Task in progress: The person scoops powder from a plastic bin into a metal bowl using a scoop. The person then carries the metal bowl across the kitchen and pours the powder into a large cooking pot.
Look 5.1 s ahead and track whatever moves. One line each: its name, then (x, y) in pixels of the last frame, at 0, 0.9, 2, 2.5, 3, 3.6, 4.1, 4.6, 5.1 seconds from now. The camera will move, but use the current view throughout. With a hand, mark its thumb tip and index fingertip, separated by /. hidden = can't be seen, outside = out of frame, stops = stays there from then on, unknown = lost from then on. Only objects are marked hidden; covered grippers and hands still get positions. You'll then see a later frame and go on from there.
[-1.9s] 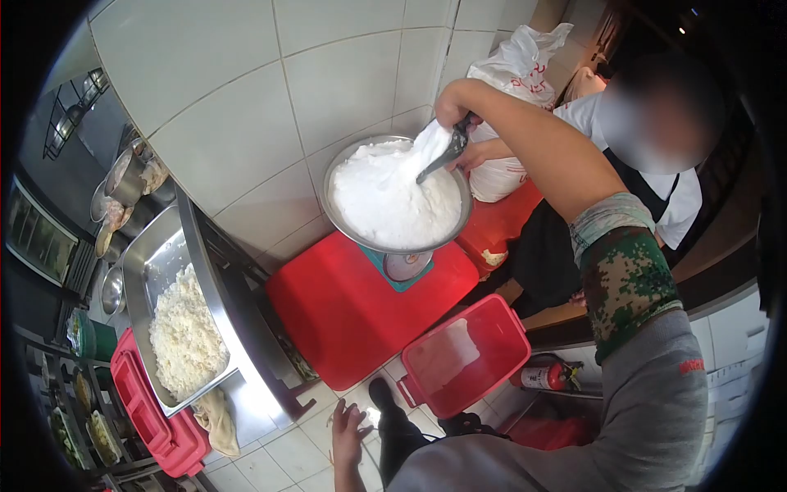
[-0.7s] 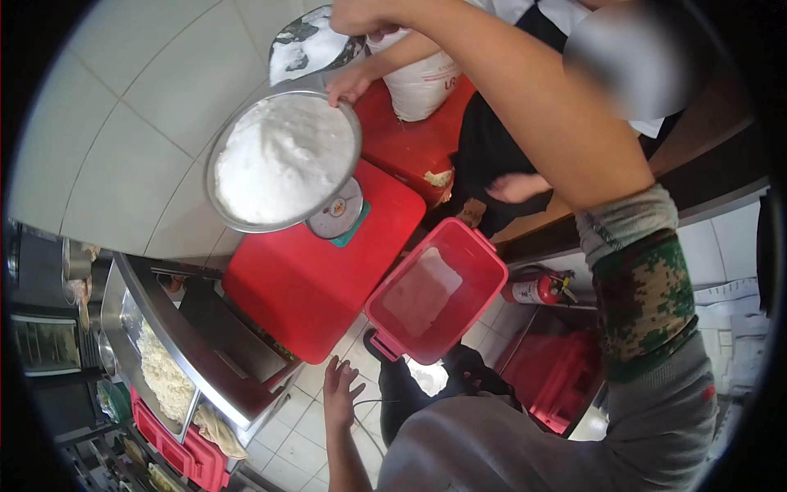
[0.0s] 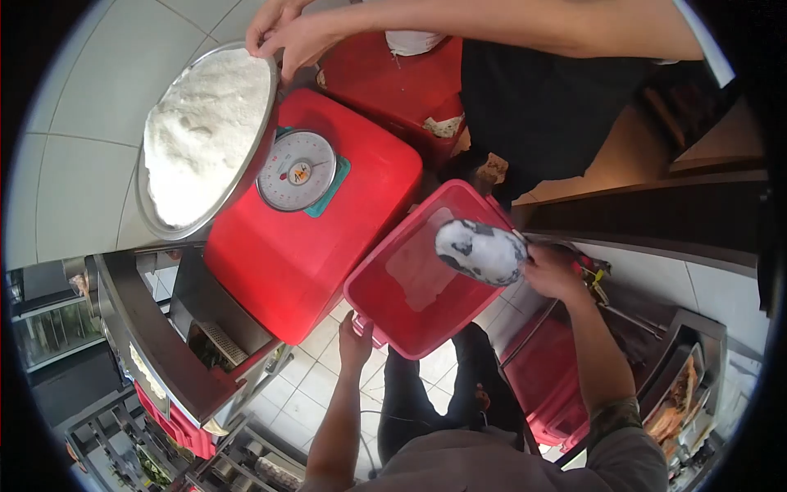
metal scoop: (482, 252) (451, 269) (454, 267) (451, 269) (460, 249) (433, 261) (410, 280) (472, 275) (448, 175)
left hand: (370, 323)/(351, 311) (148, 221)/(163, 216) (155, 212)/(169, 203) (153, 211)/(168, 200) (161, 210)/(178, 203) (173, 225)/(169, 210) (165, 210)/(178, 202) (155, 215)/(177, 204) (153, 216)/(173, 207)
right hand: (521, 263)/(527, 260) (477, 274)/(484, 269) (479, 276)/(486, 270) (476, 278)/(484, 271) (479, 254)/(479, 249) (436, 253)/(431, 249) (432, 272)/(429, 265) (517, 282)/(520, 275) (568, 217)/(557, 213)

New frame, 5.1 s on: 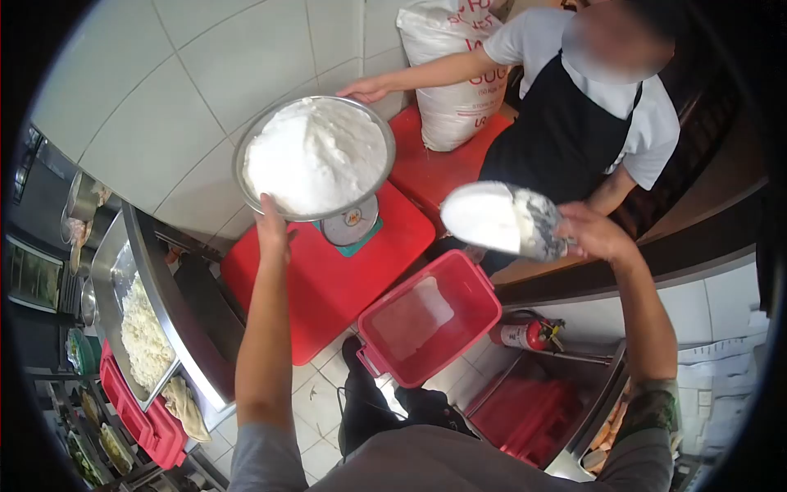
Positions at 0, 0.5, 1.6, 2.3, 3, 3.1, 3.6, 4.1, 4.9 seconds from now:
large metal bowl: (315, 159) (311, 160) (311, 158) (317, 158) (318, 157) (318, 157) (312, 158) (315, 160) (289, 247)
metal scoop: (504, 221) (379, 111) (335, 73) (463, 240) (404, 326) (404, 326) (404, 326) (404, 326) hidden
left hand: (265, 194)/(266, 198) (265, 199)/(264, 197) (265, 194)/(266, 197) (257, 193)/(258, 198) (264, 196)/(256, 199) (261, 194)/(253, 197) (243, 183)/(239, 188) (234, 146)/(243, 157) (179, 253)/(198, 258)
right hand: (553, 230)/(547, 234) (384, 87)/(404, 97) (318, 49)/(321, 47) (516, 270)/(513, 284) (456, 339)/(462, 332) (460, 344)/(465, 337) (462, 299)/(462, 292) (391, 132)/(389, 148) (407, 190)/(405, 208)

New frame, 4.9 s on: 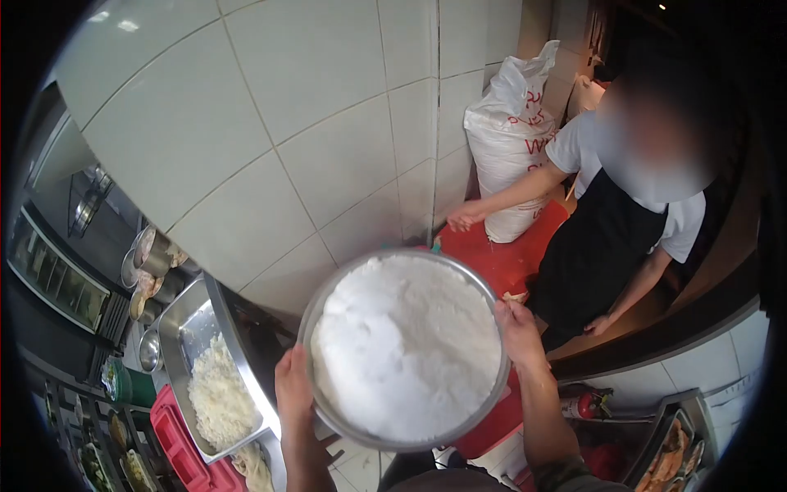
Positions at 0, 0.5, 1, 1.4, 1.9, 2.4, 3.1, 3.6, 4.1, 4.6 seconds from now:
large metal bowl: (405, 351) outside outside outside outside (118, 469) (90, 371) (84, 320) (78, 307) (68, 320)
left hand: (297, 347)/(312, 351) outside unknown
right hand: (498, 303)/(495, 317) (468, 480)/(474, 485) outside outside (146, 491)/outside (118, 444)/(122, 448) (95, 343)/(98, 349) (87, 290)/(89, 295) (81, 278)/(85, 280) (66, 299)/(68, 300)

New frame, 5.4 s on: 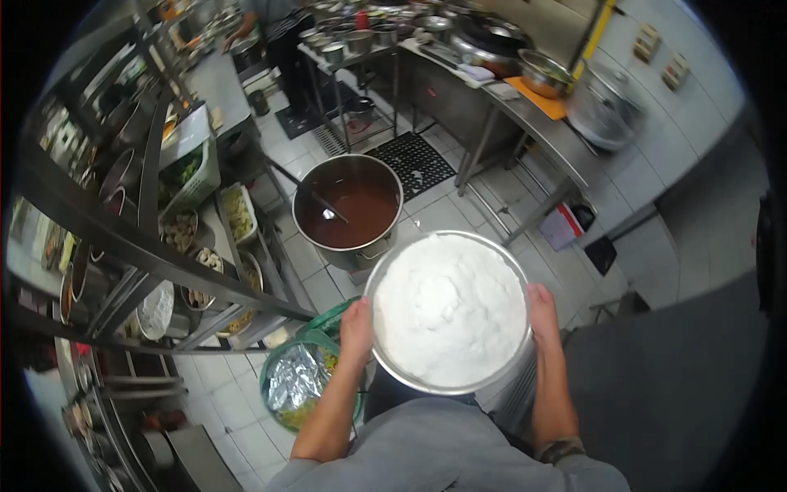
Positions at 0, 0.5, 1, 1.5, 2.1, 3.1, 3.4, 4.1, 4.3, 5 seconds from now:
large metal bowl: (449, 312) (381, 216) (362, 202) (366, 206) (372, 204) (369, 188) (374, 193) (369, 186) (368, 186) (359, 182)
left hand: (364, 299)/(379, 306) (323, 244)/(334, 247) (323, 239)/(330, 247) (337, 255)/(347, 261) (352, 247)/(361, 249) (362, 234)/(363, 234) (365, 237)/(364, 237) (372, 235)/(370, 233) stops
right hand: (531, 283)/(522, 291) (422, 173)/(420, 182) (383, 159)/(385, 167) (378, 158)/(379, 165) (372, 154)/(375, 156) (355, 141)/(358, 137) (362, 143)/(365, 139) (348, 139)/(351, 137) (346, 139)/(347, 136) (321, 142)/(323, 140)

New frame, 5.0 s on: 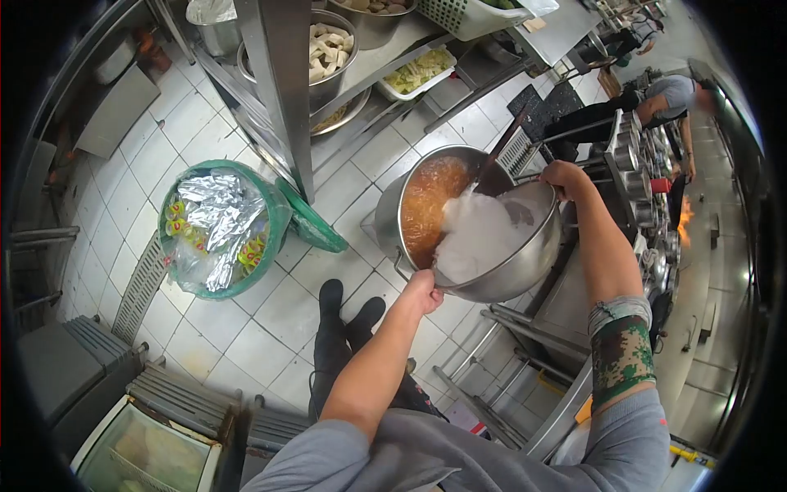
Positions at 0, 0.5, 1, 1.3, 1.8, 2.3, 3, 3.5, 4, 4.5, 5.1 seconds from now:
large metal bowl: (498, 242) (502, 242) (515, 260) (522, 309) (377, 340) (482, 295) (483, 269) (559, 258) (548, 225) (543, 282) (193, 252)
left hand: (436, 273)/(438, 272) (447, 281)/(448, 280) (454, 284)/(454, 288) (449, 292)/(454, 306) (274, 348)/(276, 338) (384, 284)/(370, 285) (427, 269)/(420, 270) (468, 262)/(441, 229) (177, 385)/(162, 381) (144, 420)/(144, 421) unknown
right hand: (541, 177)/(545, 180) (544, 174)/(551, 175) (562, 193)/(570, 199) (595, 283)/(590, 290) (477, 320)/(474, 329) (522, 346)/(514, 330) (517, 325)/(513, 317) (569, 328)/(575, 301) (572, 283)/(604, 265) (529, 318)/(529, 306) (200, 340)/(207, 317)

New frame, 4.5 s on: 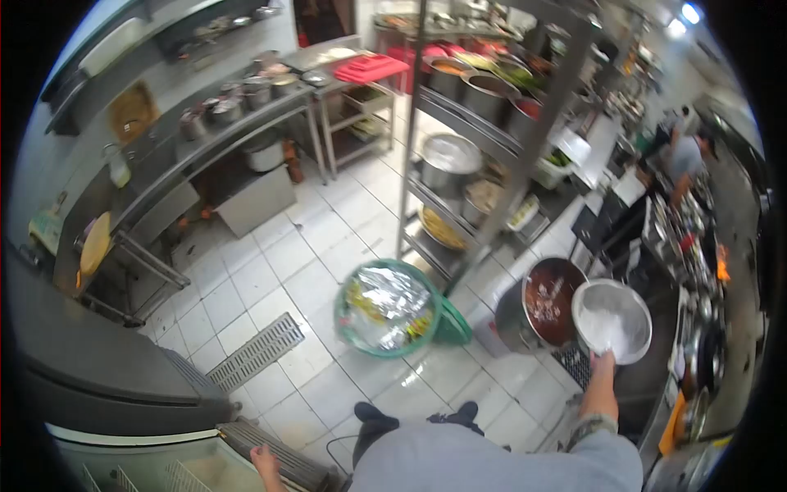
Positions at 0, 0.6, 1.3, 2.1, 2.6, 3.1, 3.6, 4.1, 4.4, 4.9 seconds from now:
large metal bowl: (611, 321) (411, 301) (325, 200) (412, 121) (444, 97) (452, 74) (446, 60) (407, 46) (398, 40) (340, 26)
left hand: (265, 444)/(259, 446) (239, 193)/(230, 188) (179, 148)/(179, 141) unknown
right hand: (607, 346)/(606, 342) (410, 355)/(411, 346) (313, 240)/(316, 241) unknown

